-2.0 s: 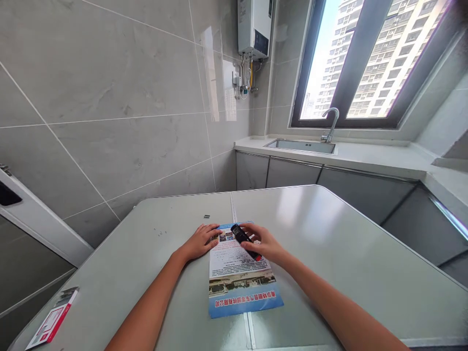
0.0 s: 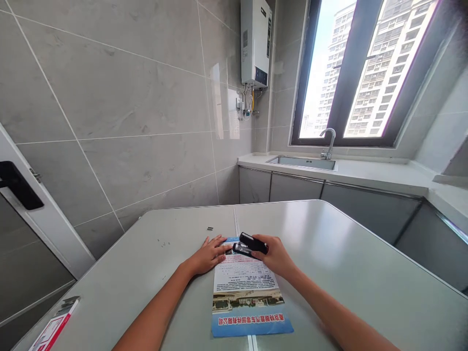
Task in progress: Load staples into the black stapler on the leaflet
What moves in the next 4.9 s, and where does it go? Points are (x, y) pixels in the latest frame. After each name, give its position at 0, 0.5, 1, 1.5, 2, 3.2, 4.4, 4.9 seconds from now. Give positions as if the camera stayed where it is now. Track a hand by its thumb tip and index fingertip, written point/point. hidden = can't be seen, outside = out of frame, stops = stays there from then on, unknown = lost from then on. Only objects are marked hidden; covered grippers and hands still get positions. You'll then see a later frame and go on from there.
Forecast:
black stapler: (250, 246) (241, 268) (242, 264) (240, 264) (240, 264) (244, 256) (244, 260) (242, 269)
left hand: (225, 258)/(233, 248) (223, 254)/(228, 250) (218, 271)/(226, 268) (229, 277)/(224, 269) (228, 280)/(225, 268) (226, 278)/(226, 242) (215, 243)/(219, 239) (224, 253)/(228, 248)
right hand: (254, 253)/(249, 241) (246, 277)/(239, 261) (254, 279)/(243, 258) (253, 264)/(254, 259) (254, 267)/(253, 262) (250, 263)/(244, 252) (252, 267)/(248, 251) (247, 269)/(242, 255)

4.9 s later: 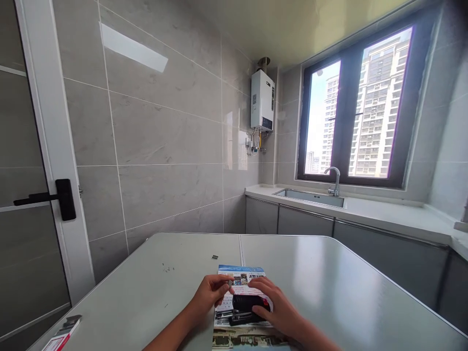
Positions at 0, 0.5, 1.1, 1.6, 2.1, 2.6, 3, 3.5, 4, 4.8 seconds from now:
wider staple strip: (215, 257) (215, 257) (215, 257) (215, 257) (217, 265) (220, 275) (224, 278) (230, 286) (232, 294) hidden
short silver staple strip: (231, 283) (264, 273) (293, 265) (282, 262) stops
left hand: (230, 284)/(234, 281) (242, 330)/(235, 314) (207, 277)/(209, 275) (211, 263)/(209, 254) (206, 272)/(210, 276) (217, 274)/(223, 275) (225, 280)/(228, 276) (229, 287)/(232, 289) (232, 296)/(234, 298) (232, 311)/(234, 307)
right hand: (254, 309)/(248, 291) (243, 332)/(233, 324) (296, 268)/(289, 270) (287, 270)/(281, 263) (284, 269)/(280, 271) (281, 269)/(281, 278) (249, 309)/(242, 296) (252, 321)/(246, 303) stops

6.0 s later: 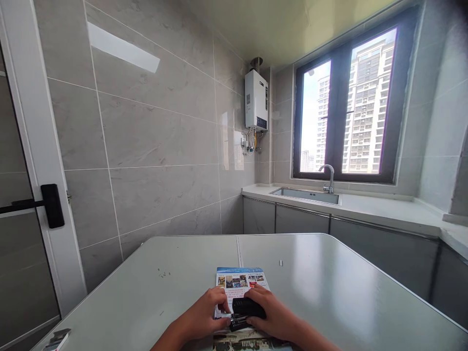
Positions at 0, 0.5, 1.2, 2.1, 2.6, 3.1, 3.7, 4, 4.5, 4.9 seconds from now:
left hand: (226, 326)/(227, 317) (227, 329)/(227, 323) (231, 322)/(231, 319) (229, 318)/(233, 317) (228, 326)/(231, 319) (228, 322)/(232, 320) (232, 327)/(235, 325) stops

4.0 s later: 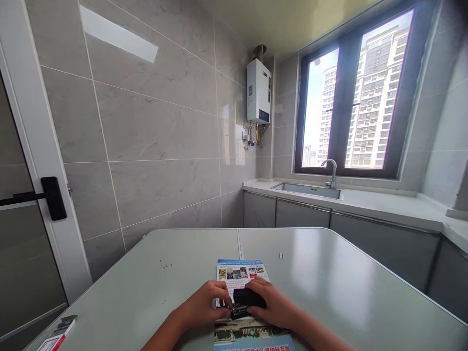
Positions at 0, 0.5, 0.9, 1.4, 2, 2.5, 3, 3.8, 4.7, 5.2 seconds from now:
black stapler: (247, 302) (247, 302) (247, 302) (247, 302) (247, 303) (249, 297) (248, 298) (248, 298) (248, 297) (254, 288)
left hand: (232, 317)/(235, 315) (231, 315)/(231, 313) (232, 315)/(232, 314) (229, 311)/(231, 313) (225, 278)/(229, 280) (220, 269)/(223, 272) (233, 294)/(234, 292) (234, 303)/(234, 303) (234, 305)/(231, 304) (230, 296)/(232, 297)
right hand: (252, 312)/(249, 299) (252, 313)/(248, 299) (252, 313)/(248, 299) (252, 314)/(247, 298) (252, 313)/(248, 299) (251, 304)/(251, 295) (251, 306)/(252, 298) (252, 306)/(251, 297) (252, 307)/(251, 296) (253, 298)/(253, 284)

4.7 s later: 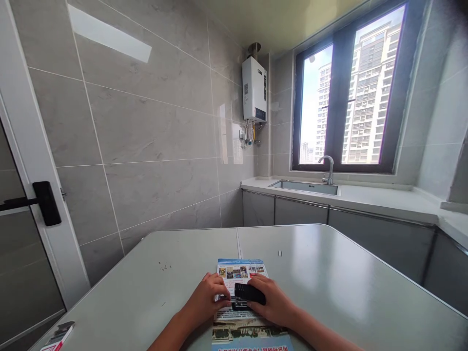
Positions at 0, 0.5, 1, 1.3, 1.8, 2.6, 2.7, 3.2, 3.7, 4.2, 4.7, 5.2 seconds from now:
black stapler: (248, 296) (253, 286) (249, 316) (253, 285) (282, 261) (278, 273) (278, 274) (275, 269) (273, 269) (274, 272) (271, 269) (270, 271)
left hand: (234, 304)/(231, 303) (229, 296)/(232, 296) (240, 319)/(235, 304) (234, 292)/(233, 281) (233, 310)/(234, 285) (232, 306)/(233, 284) (231, 307)/(233, 285) (233, 321)/(235, 296) (232, 319)/(234, 294) (233, 326)/(236, 301) (233, 328)/(236, 303) (233, 331)/(236, 303)
right hand: (252, 306)/(250, 295) (253, 297)/(252, 283) (249, 321)/(248, 304) (251, 290)/(251, 277) (283, 264)/(284, 260) (281, 280)/(277, 274) (282, 281)/(277, 275) (273, 270)/(264, 259) (272, 273)/(263, 262) (269, 278)/(266, 270) (273, 271)/(260, 263) (274, 272)/(260, 264)

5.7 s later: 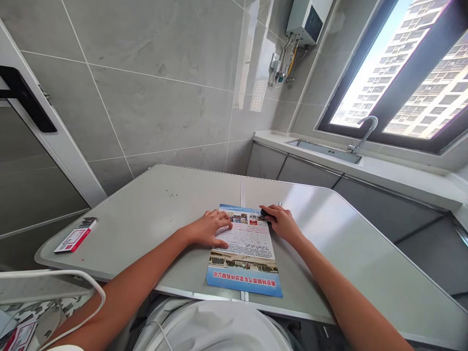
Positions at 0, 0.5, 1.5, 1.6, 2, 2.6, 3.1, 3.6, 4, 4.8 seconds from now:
black stapler: (268, 214) (267, 215) (267, 216) (270, 213) (280, 204) (247, 228) (275, 238) (285, 237) stops
blue and white leaflet: (244, 246) (244, 246) (244, 246) (244, 246) (244, 246) (249, 240) (271, 244) (281, 243) stops
left hand: (227, 248)/(232, 231) (226, 248)/(232, 231) (227, 248)/(231, 231) (228, 248)/(231, 231) (227, 249)/(231, 230) (228, 221)/(233, 224) (225, 221)/(230, 223) (224, 224)/(230, 224) (223, 222)/(230, 223) (220, 221)/(229, 223)
right hand: (270, 216)/(259, 207) (270, 216)/(259, 208) (270, 217)/(260, 206) (274, 219)/(266, 206) (287, 209)/(285, 207) (250, 236)/(248, 228) (284, 252)/(274, 235) (296, 248)/(285, 229) (301, 213)/(304, 220) (288, 220)/(284, 225)

